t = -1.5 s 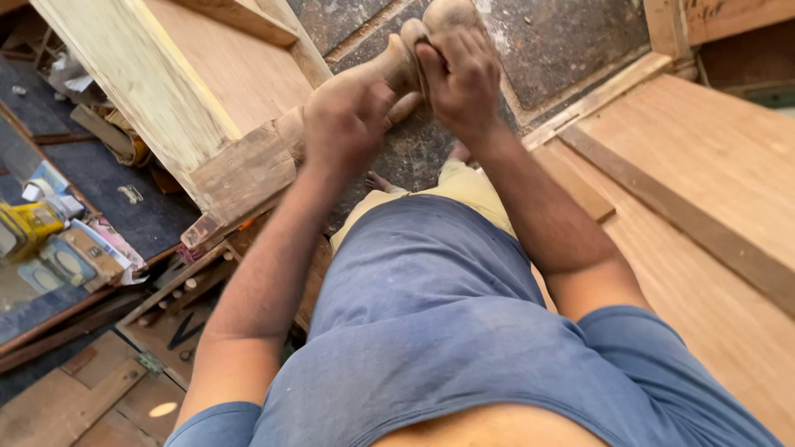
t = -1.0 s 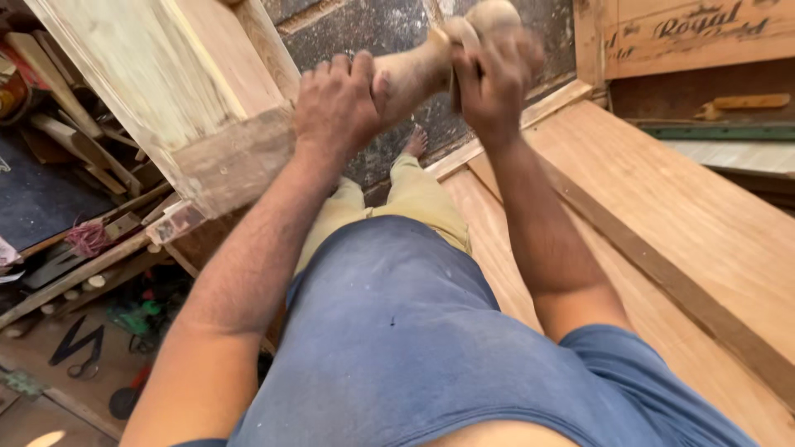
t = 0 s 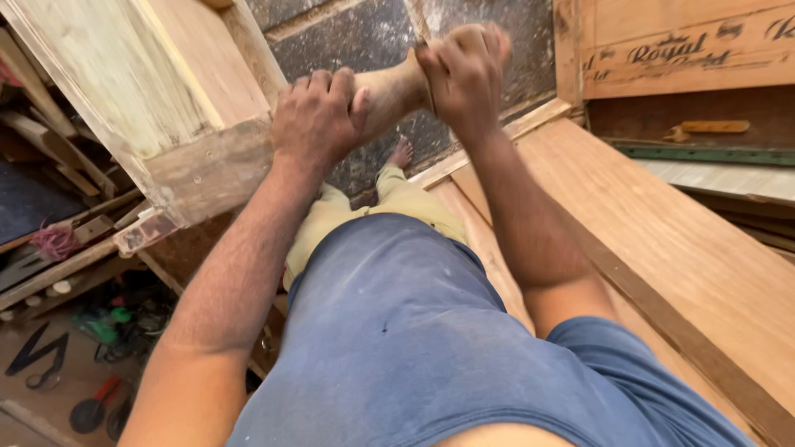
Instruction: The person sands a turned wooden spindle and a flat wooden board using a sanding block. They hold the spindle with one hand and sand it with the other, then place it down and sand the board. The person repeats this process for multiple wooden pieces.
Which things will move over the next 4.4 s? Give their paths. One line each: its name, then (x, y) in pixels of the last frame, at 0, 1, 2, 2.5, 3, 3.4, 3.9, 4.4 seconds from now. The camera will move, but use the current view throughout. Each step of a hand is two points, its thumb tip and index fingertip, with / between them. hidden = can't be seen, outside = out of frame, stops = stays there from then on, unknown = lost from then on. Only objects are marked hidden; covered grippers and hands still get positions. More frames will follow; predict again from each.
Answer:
small brown piece of sandpaper: (427, 82) hidden hidden hidden hidden hidden (487, 101) hidden
left hand: (366, 94)/(345, 77) (366, 92)/(342, 83) (372, 86)/(343, 75) (367, 86)/(342, 77) (374, 89)/(345, 81) (381, 89)/(353, 83) (380, 89)/(352, 78) (363, 93)/(339, 82)

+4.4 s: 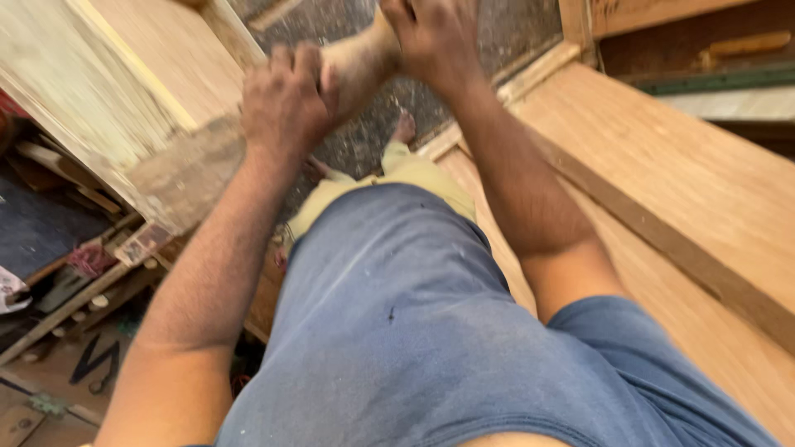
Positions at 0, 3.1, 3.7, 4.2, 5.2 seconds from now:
small brown piece of sandpaper: hidden hidden (362, 63) (329, 50) hidden
left hand: (329, 64)/(306, 58) (352, 101)/(337, 8) (353, 67)/outside (345, 84)/(322, 7) (343, 117)/(309, 45)

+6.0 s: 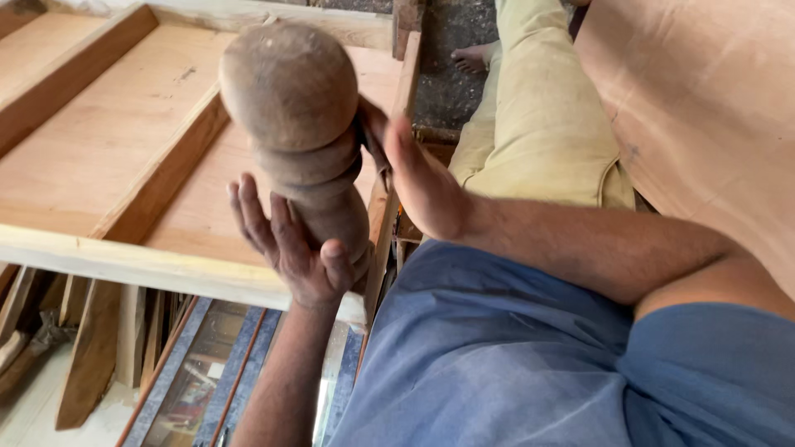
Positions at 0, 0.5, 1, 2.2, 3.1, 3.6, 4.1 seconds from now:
small brown piece of sandpaper: (374, 143) (348, 111) (258, 146) hidden hidden hidden (375, 66)
left hand: (331, 242)/(272, 182) (326, 235)/(265, 175) (321, 259)/(262, 201) (358, 239)/(299, 198) (373, 192)/(322, 174) (316, 258)/(328, 240) (320, 247)/(318, 223)
right hand: (378, 95)/(310, 77) (361, 46)/(284, 81) (348, 27)/(281, 121) (320, 199)/(280, 115) (359, 205)/(264, 130) (382, 170)/(290, 79) (420, 108)/(309, 37)

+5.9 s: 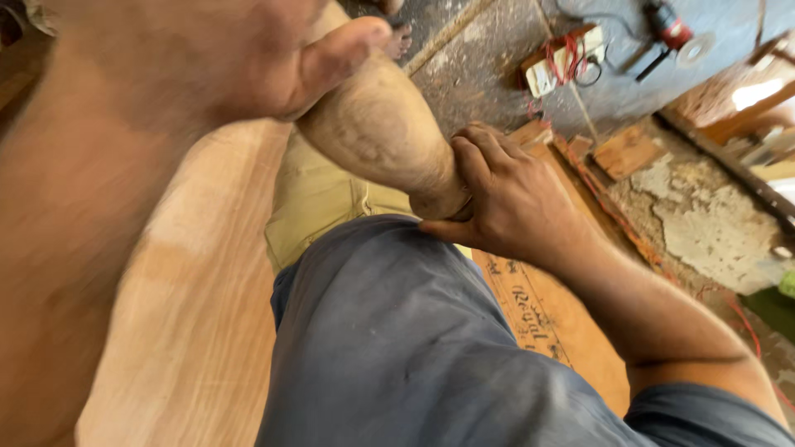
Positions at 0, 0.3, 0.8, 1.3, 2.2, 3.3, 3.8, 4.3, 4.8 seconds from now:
small brown piece of sandpaper: (465, 205) hidden hidden hidden hidden (475, 124) (462, 190) (449, 258) (394, 142)
right hand: (455, 224)/(470, 146) (472, 212)/(397, 189) (449, 216)/(372, 216) (383, 217)/(350, 126) (322, 137)/(243, 86) (430, 169)/(457, 110) (450, 150)/(489, 109) (474, 266)/(471, 257) (507, 177)/(545, 153)

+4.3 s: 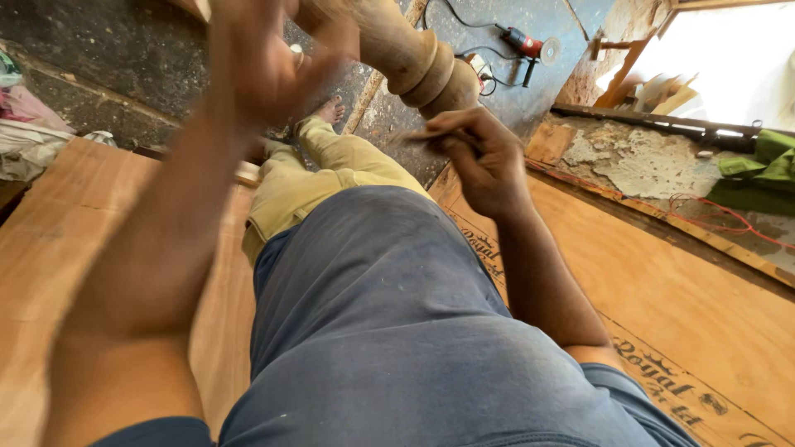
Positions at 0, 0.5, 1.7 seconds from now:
small brown piece of sandpaper: (425, 137) (347, 91) (423, 27)
left hand: (355, 85)/outside (341, 85)/(331, 54) (381, 71)/(417, 20)
right hand: (447, 135)/(440, 123) (434, 34)/outside (476, 58)/(476, 3)

